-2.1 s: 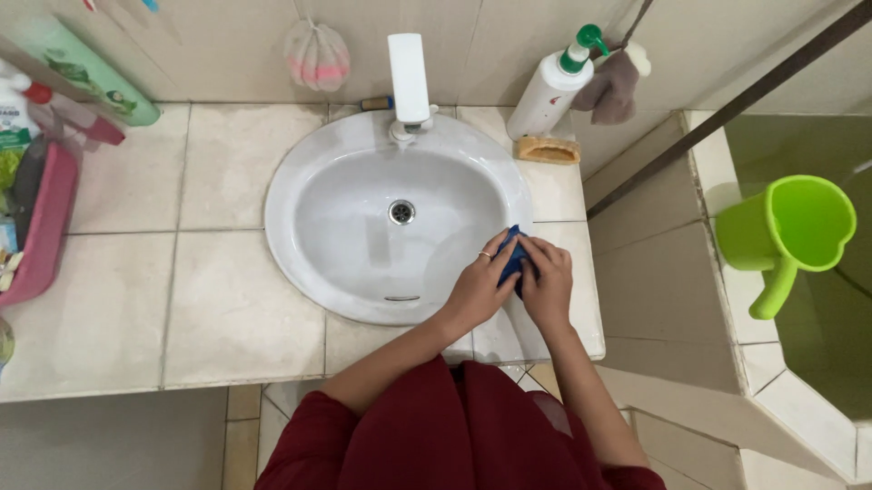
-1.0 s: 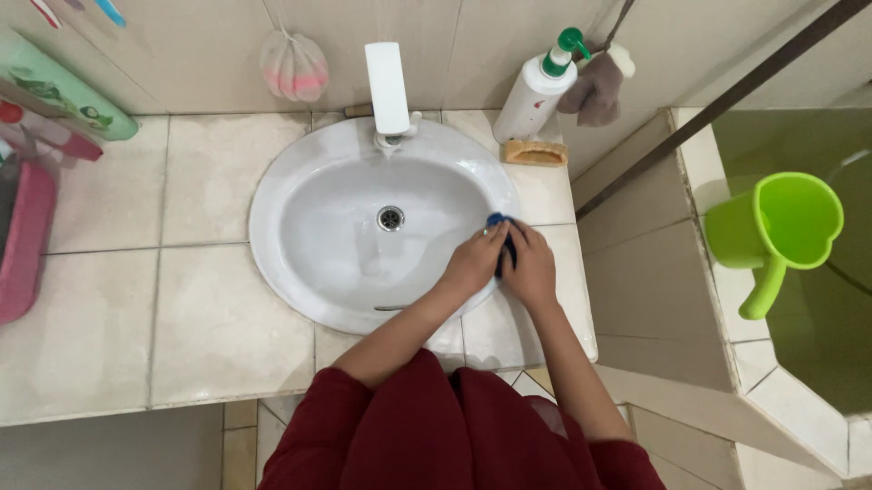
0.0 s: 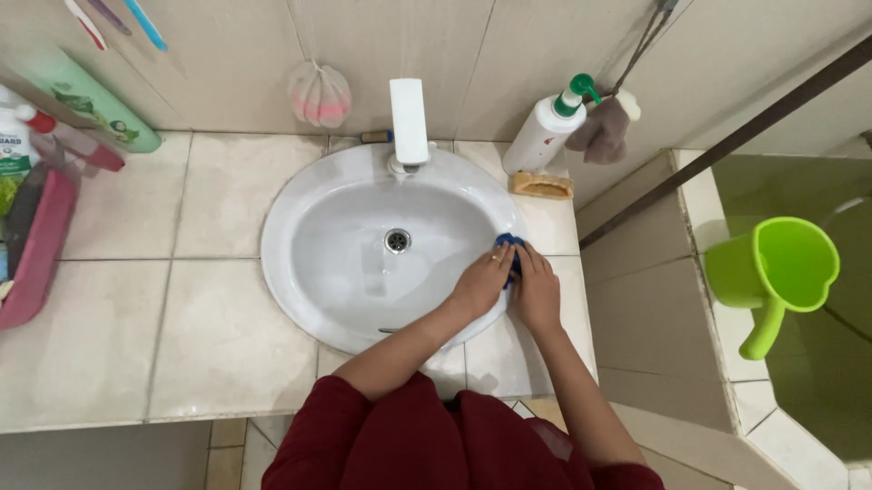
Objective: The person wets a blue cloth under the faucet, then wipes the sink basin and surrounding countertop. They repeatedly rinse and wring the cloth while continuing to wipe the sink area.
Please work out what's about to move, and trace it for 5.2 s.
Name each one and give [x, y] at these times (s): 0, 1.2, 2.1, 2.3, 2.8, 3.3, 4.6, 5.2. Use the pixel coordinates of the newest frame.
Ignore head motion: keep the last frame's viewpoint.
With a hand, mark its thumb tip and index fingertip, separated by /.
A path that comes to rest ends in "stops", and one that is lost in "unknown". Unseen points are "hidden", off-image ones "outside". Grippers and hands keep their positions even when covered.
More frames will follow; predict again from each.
blue cloth: [511, 256] [464, 177] [419, 171] [409, 167] [408, 166] [408, 166] [401, 150] [392, 140]
left hand: [497, 273]/[513, 247] [453, 192]/[464, 168] [412, 184]/[416, 166] [400, 174]/[407, 151] [400, 171]/[407, 147] [400, 176]/[408, 154] [393, 164]/[403, 142] [385, 150]/[392, 134]
right hand: [515, 274]/[515, 245] [472, 196]/[466, 167] [433, 170]/[421, 159] [424, 170]/[419, 165] [429, 171]/[420, 165] [425, 173]/[418, 164] [419, 166]/[418, 163] [414, 154]/[413, 142]

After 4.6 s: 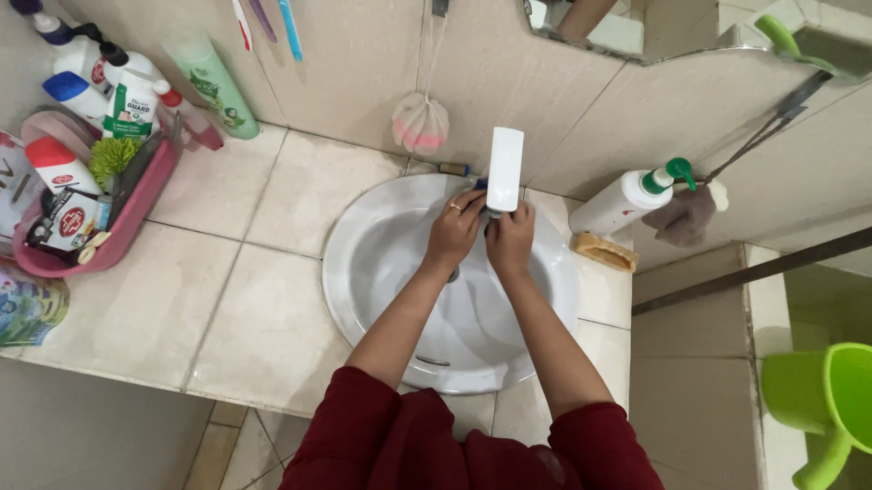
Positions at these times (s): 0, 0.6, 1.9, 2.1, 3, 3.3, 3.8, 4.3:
blue cloth: [484, 199] [479, 189] [497, 215] [508, 204] [511, 211] [509, 215] [516, 211] [477, 202]
left hand: [475, 211]/[491, 193] [473, 198]/[484, 186] [490, 219]/[489, 208] [495, 210]/[493, 198] [502, 222]/[510, 206] [501, 227]/[509, 207] [503, 230]/[517, 202] [477, 210]/[483, 194]
right hand: [495, 217]/[496, 213] [495, 205]/[497, 194] [503, 221]/[503, 204] [505, 211]/[507, 195] [510, 221]/[513, 200] [510, 225]/[511, 204] [516, 211]/[511, 192] [490, 211]/[488, 202]

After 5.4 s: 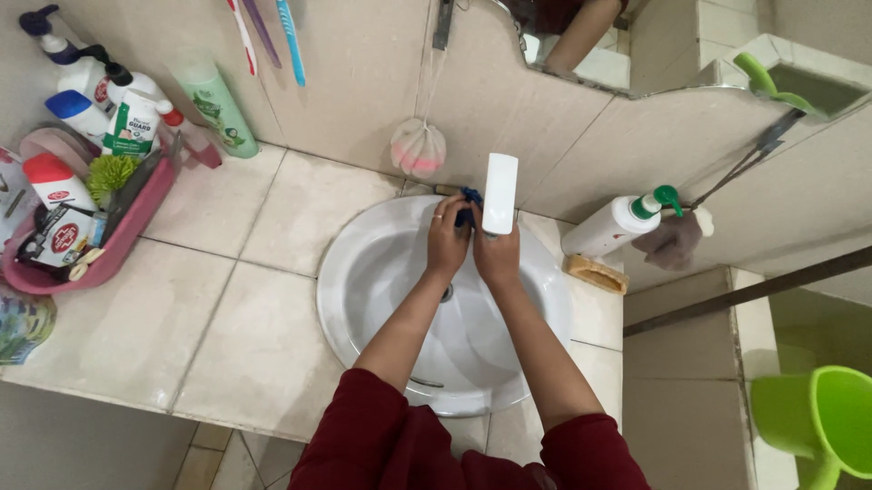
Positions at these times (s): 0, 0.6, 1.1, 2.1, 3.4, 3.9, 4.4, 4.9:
blue cloth: [469, 210] [478, 211] [483, 205] [472, 234] [479, 235] [477, 234] [478, 252] [467, 246]
left hand: [468, 217]/[468, 204] [476, 217]/[481, 207] [489, 211]/[493, 205] [470, 238]/[471, 223] [478, 236]/[485, 218] [480, 236]/[485, 218] [479, 258]/[481, 241] [466, 247]/[467, 231]
right hand: [483, 213]/[468, 198] [483, 217]/[497, 200] [492, 217]/[509, 201] [474, 239]/[479, 218] [486, 241]/[491, 235] [487, 245]/[495, 233] [486, 262]/[485, 240] [474, 254]/[473, 229]

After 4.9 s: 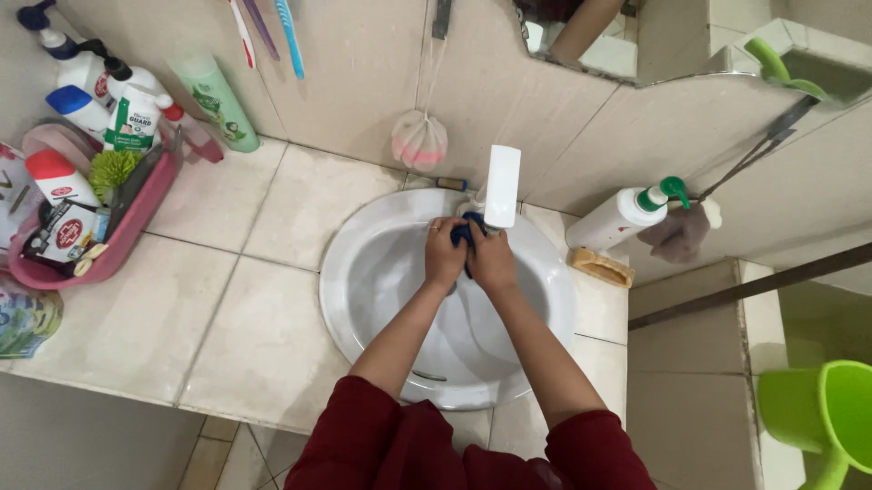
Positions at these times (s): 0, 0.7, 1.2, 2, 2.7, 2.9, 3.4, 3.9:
blue cloth: [465, 237] [472, 247] [476, 248] [473, 240] [470, 212] [467, 212] [478, 252] [493, 230]
left hand: [463, 238]/[464, 223] [467, 240]/[475, 226] [474, 249]/[473, 232] [471, 241]/[474, 226] [474, 218]/[477, 207] [467, 217]/[466, 197] [473, 262]/[472, 257] [483, 224]/[494, 200]
right hand: [471, 245]/[470, 220] [474, 250]/[481, 228] [479, 246]/[478, 229] [483, 239]/[484, 227] [490, 218]/[498, 211] [475, 214]/[495, 198] [488, 272]/[481, 257] [502, 223]/[496, 199]

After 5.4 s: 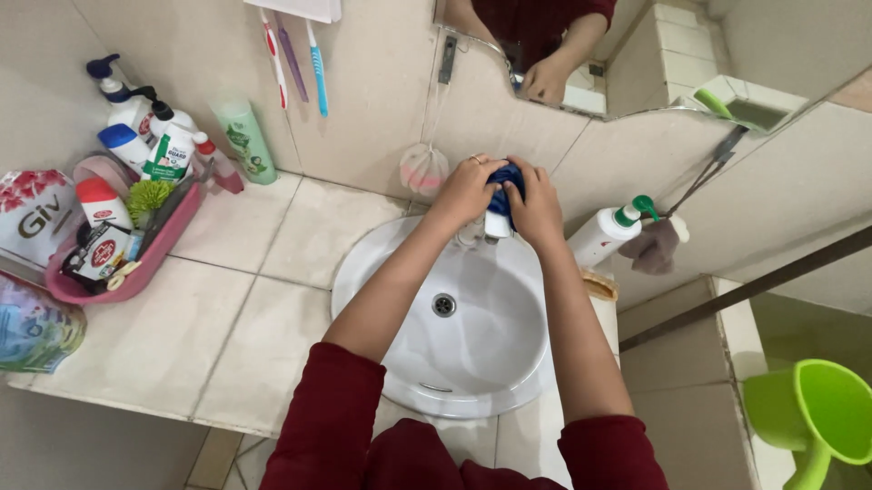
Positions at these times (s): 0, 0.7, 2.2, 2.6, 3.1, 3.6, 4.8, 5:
blue cloth: [505, 186] [502, 200] [502, 200] [504, 190] [502, 216] [503, 211] [500, 209] [502, 202]
left hand: [499, 184]/[507, 165] [496, 199]/[503, 181] [498, 195]/[503, 182] [495, 185]/[504, 172] [494, 211]/[504, 197] [495, 205]/[504, 197] [491, 201]/[495, 195] [494, 193]/[497, 190]
right hand: [508, 183]/[511, 159] [503, 200]/[507, 178] [505, 198]/[509, 179] [507, 188]/[509, 168] [504, 215]/[508, 193] [503, 212]/[508, 189] [504, 204]/[507, 186] [504, 198]/[507, 179]

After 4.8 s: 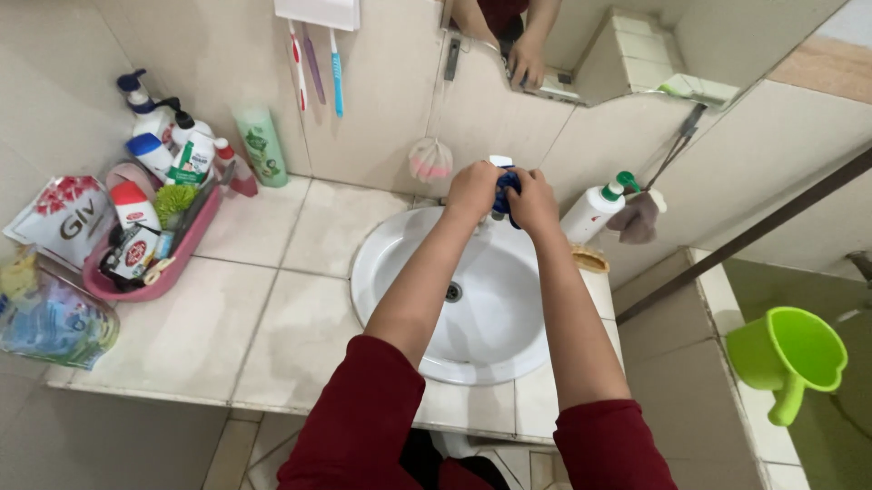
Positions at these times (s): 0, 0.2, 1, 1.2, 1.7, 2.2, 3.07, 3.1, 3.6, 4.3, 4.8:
blue cloth: [505, 192] [507, 187] [506, 210] [508, 203] [508, 179] [507, 188] [510, 180] [509, 178] [511, 199] [511, 173] [511, 200]
left hand: [498, 184]/[501, 180] [500, 177]/[502, 175] [494, 201]/[501, 201] [496, 193]/[500, 192] [492, 170]/[501, 173] [496, 192]/[502, 179] [492, 174]/[493, 177] [491, 172]/[493, 175] [497, 196]/[497, 193] [499, 165]/[501, 164] [495, 192]/[497, 194]
right hand: [508, 188]/[509, 172] [508, 183]/[509, 166] [507, 209]/[512, 191] [509, 198]/[512, 183] [508, 178]/[510, 163] [505, 198]/[510, 168] [510, 185]/[510, 163] [510, 184]/[510, 161] [514, 204]/[511, 180] [512, 175]/[512, 156] [514, 203]/[512, 183]

